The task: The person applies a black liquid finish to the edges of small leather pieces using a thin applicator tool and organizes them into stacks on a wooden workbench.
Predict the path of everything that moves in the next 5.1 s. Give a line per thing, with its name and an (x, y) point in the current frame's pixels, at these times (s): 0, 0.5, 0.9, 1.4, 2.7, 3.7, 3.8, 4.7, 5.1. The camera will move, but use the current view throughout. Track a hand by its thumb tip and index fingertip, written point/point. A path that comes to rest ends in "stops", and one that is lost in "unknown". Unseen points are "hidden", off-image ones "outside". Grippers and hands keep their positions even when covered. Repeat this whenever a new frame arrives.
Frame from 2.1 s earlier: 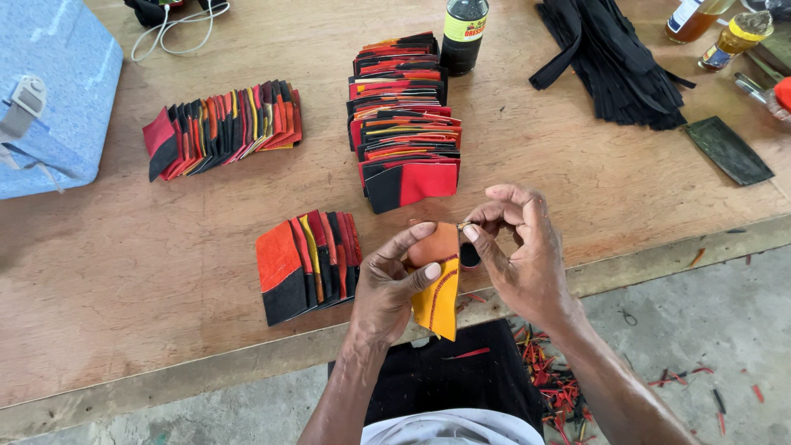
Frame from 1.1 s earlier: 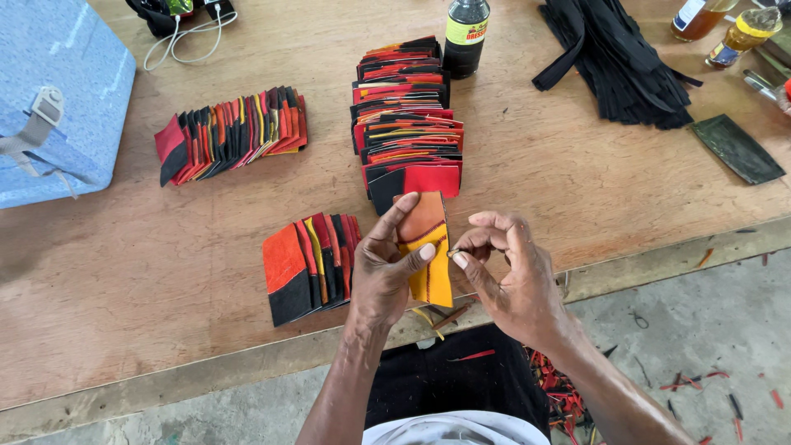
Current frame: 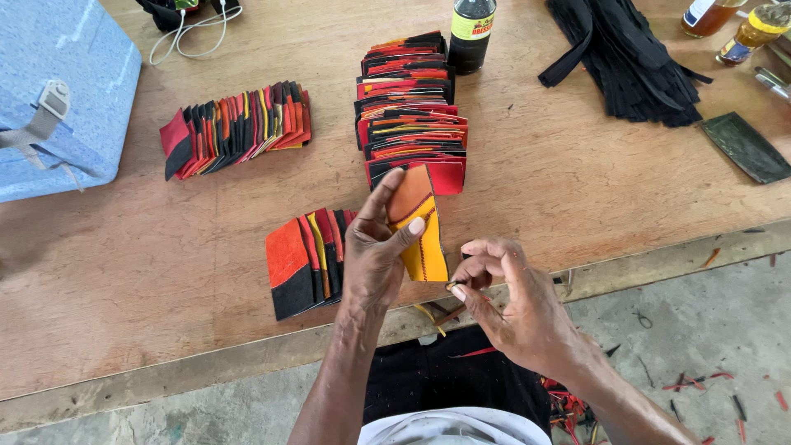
thin applicator stick: (454, 284) (484, 257) (474, 253) (468, 253) (483, 245) stops
yellow and brown leather piece: (418, 224) (249, 267) (269, 266) (292, 256) stops
left hand: (424, 223)/(397, 169) (255, 279)/(249, 274) (256, 298)/(261, 280) (299, 334)/(274, 264) (383, 205)/(368, 180) (391, 198)/(388, 167) (390, 197)/(388, 167) (393, 187)/(394, 162) (395, 188)/(393, 174)
right hand: (458, 292)/(473, 248) (491, 264)/(511, 221) (482, 258)/(500, 218) (474, 258)/(492, 218) (485, 250)/(481, 219) stops

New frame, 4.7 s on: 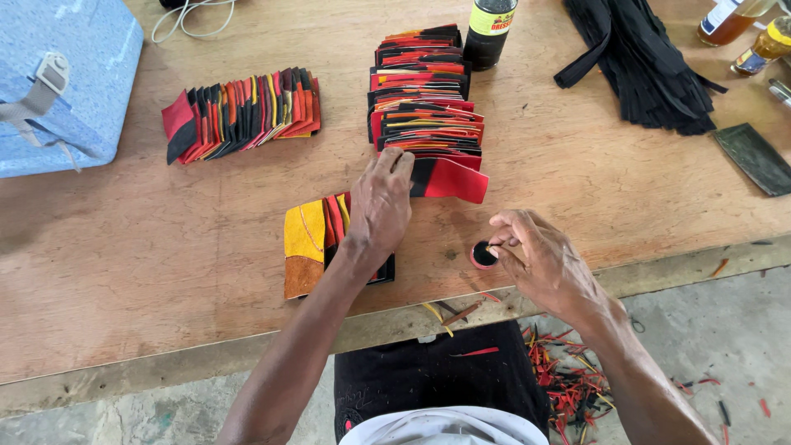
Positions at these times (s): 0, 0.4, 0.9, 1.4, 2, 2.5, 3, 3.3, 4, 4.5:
thin applicator stick: (497, 244) (497, 244) (502, 240) (508, 218) (497, 210) (494, 214) (488, 225) (484, 232) (471, 261) (509, 253)
red and black leather piece: (442, 179) (445, 182) (405, 166) (440, 267) (450, 271) (452, 264) (445, 233) (444, 221) (430, 203) (252, 238)
left hand: (408, 182)/(411, 157) (410, 184)/(409, 169) (372, 131)/(350, 124) (447, 237)/(441, 214) (458, 259)/(455, 225) (461, 253)/(458, 214) (462, 245)/(446, 179) (464, 242)/(441, 168) (455, 225)/(424, 150) (250, 221)/(246, 209)
right hand: (500, 254)/(496, 219) (498, 255)/(495, 219) (498, 249)/(502, 213) (511, 224)/(539, 186) (502, 216)/(532, 176) (498, 219)/(525, 181) (494, 229)/(519, 192) (488, 238)/(513, 198) (473, 267)/(494, 226) (513, 259)/(538, 217)

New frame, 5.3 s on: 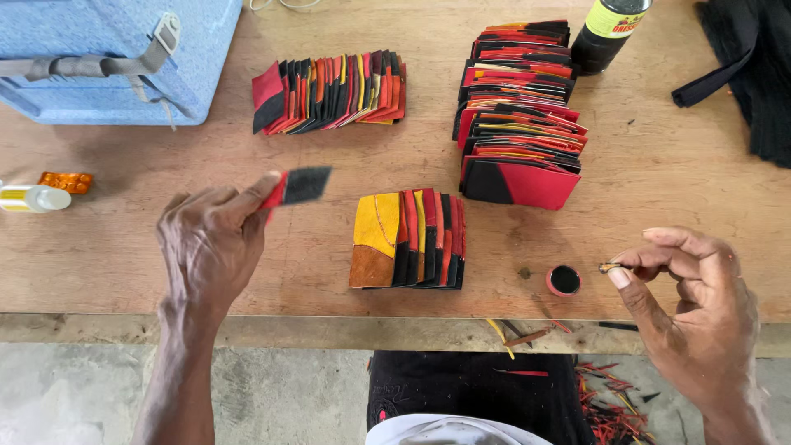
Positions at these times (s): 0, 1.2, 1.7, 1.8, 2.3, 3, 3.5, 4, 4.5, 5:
thin applicator stick: (612, 266) (600, 254) (592, 267) (580, 269) (573, 277) (585, 274) (665, 230) (642, 221) (607, 229) (586, 223)
red and black leather piece: (294, 189) (365, 236) (386, 241) stops
red and black leather piece: (519, 184) (519, 184) (519, 184) (519, 184) (519, 184) (534, 193) (534, 206) (547, 269) (534, 285) (526, 284)
left hand: (266, 205)/(268, 178) (372, 229)/(363, 206) (411, 215)/(421, 184) (451, 210)/(462, 179) (477, 196)/(493, 158) (482, 185)/(501, 171) (546, 153)/(534, 147) (535, 217)/(539, 208) (523, 248)/(523, 219) (537, 270)/(537, 231)
right hand: (618, 274)/(659, 235) (605, 262)/(639, 224) (591, 271)/(605, 237) (583, 274)/(586, 244) (584, 284)/(575, 253) (588, 279)/(589, 249) (671, 235)/(740, 189) (645, 229)/(706, 185) (611, 239)/(654, 197) (587, 230)/(627, 188)

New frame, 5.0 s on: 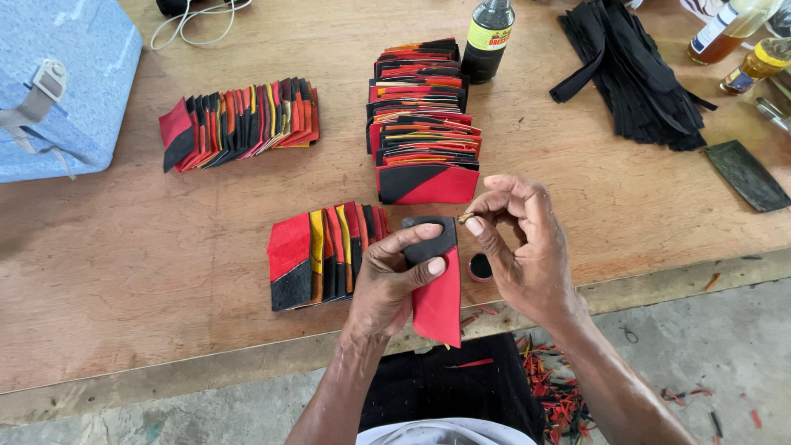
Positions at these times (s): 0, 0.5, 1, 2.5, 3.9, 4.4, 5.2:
thin applicator stick: (467, 216) (465, 214) (460, 228) (507, 254) (493, 267) (489, 265) (487, 217)
red and black leather piece: (435, 281) (438, 275) (433, 260) (239, 251) (288, 261) stops
red and black leather piece: (428, 184) (428, 184) (428, 184) (428, 184) (428, 184) (437, 197) (437, 264)
left hand: (441, 265)/(435, 231) (445, 266)/(440, 227) (440, 258)/(432, 209) (248, 263)/(244, 256) (392, 204)/(398, 171) (398, 193)/(404, 179) (437, 241)/(433, 210)
right hand: (469, 222)/(492, 182) (467, 220)/(489, 182) (463, 234)/(483, 198) (515, 258)/(535, 221) (498, 273)/(489, 244) (496, 272)/(484, 243) (491, 225)/(516, 185)

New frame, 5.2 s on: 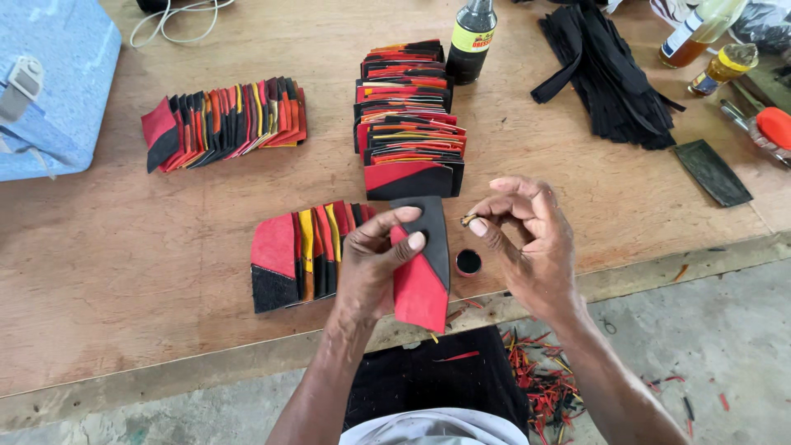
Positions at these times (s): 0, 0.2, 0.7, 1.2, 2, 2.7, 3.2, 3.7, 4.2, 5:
thin applicator stick: (470, 218) (468, 211) (467, 209) (459, 221) (443, 261) (456, 226) (443, 266) (469, 149) (461, 165) (585, 219)
red and black leather piece: (421, 265) (432, 270) (434, 275) (426, 259) (406, 217) (410, 229) (405, 213) (454, 264) (430, 251) (243, 269)
left hand: (421, 241)/(417, 211) (436, 255)/(431, 220) (438, 258)/(434, 220) (429, 241)/(423, 204) (408, 197)/(390, 160) (415, 212)/(400, 173) (404, 196)/(386, 157) (460, 250)/(446, 210) (431, 237)/(409, 209) (233, 304)/(237, 296)
right hand: (473, 226)/(497, 186) (471, 216)/(495, 178) (471, 214)/(495, 177) (463, 227)/(483, 193) (446, 266)/(461, 229) (459, 230)/(483, 195) (449, 274)/(469, 236) (478, 153)/(506, 125) (463, 172)/(490, 136) (587, 231)/(603, 215)

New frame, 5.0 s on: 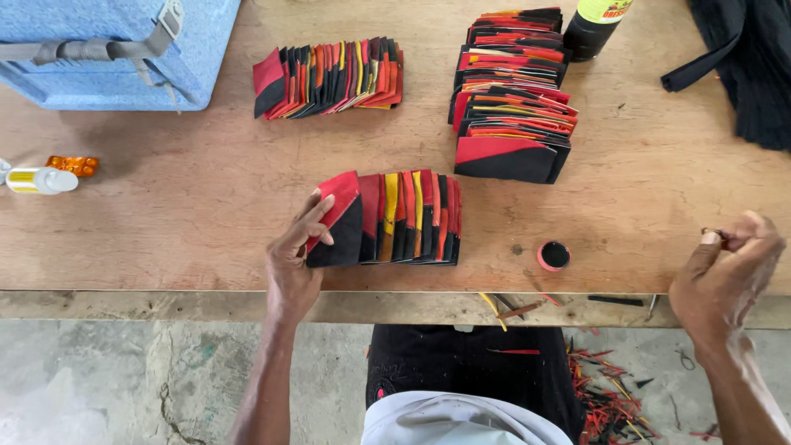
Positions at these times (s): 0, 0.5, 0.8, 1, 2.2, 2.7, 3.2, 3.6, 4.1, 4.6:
thin applicator stick: (713, 232) (726, 223) (735, 202) (672, 202) (565, 248) (599, 213) (609, 205) (607, 205) (606, 207) (591, 223)
red and black leather piece: (504, 159) (504, 159) (504, 159) (504, 159) (469, 215) (525, 254) (546, 260) (551, 258) (554, 251) (551, 218)
left hand: (320, 251)/(327, 244) (312, 245)/(338, 236) (360, 199)/(372, 178) (453, 171)/(447, 137) (450, 203)/(441, 172) (531, 263)/(527, 215) (552, 269)/(553, 219) (558, 269)/(558, 217) (560, 258)/(560, 209) (557, 226)/(551, 175)
right hand: (712, 247)/(740, 231) (724, 232)/(742, 227) (736, 209)/(775, 195) (674, 203)/(717, 184) (567, 251)/(569, 210) (602, 219)/(644, 181) (612, 212)/(656, 173) (608, 211)/(654, 171) (606, 214)/(650, 174) (594, 227)/(631, 189)

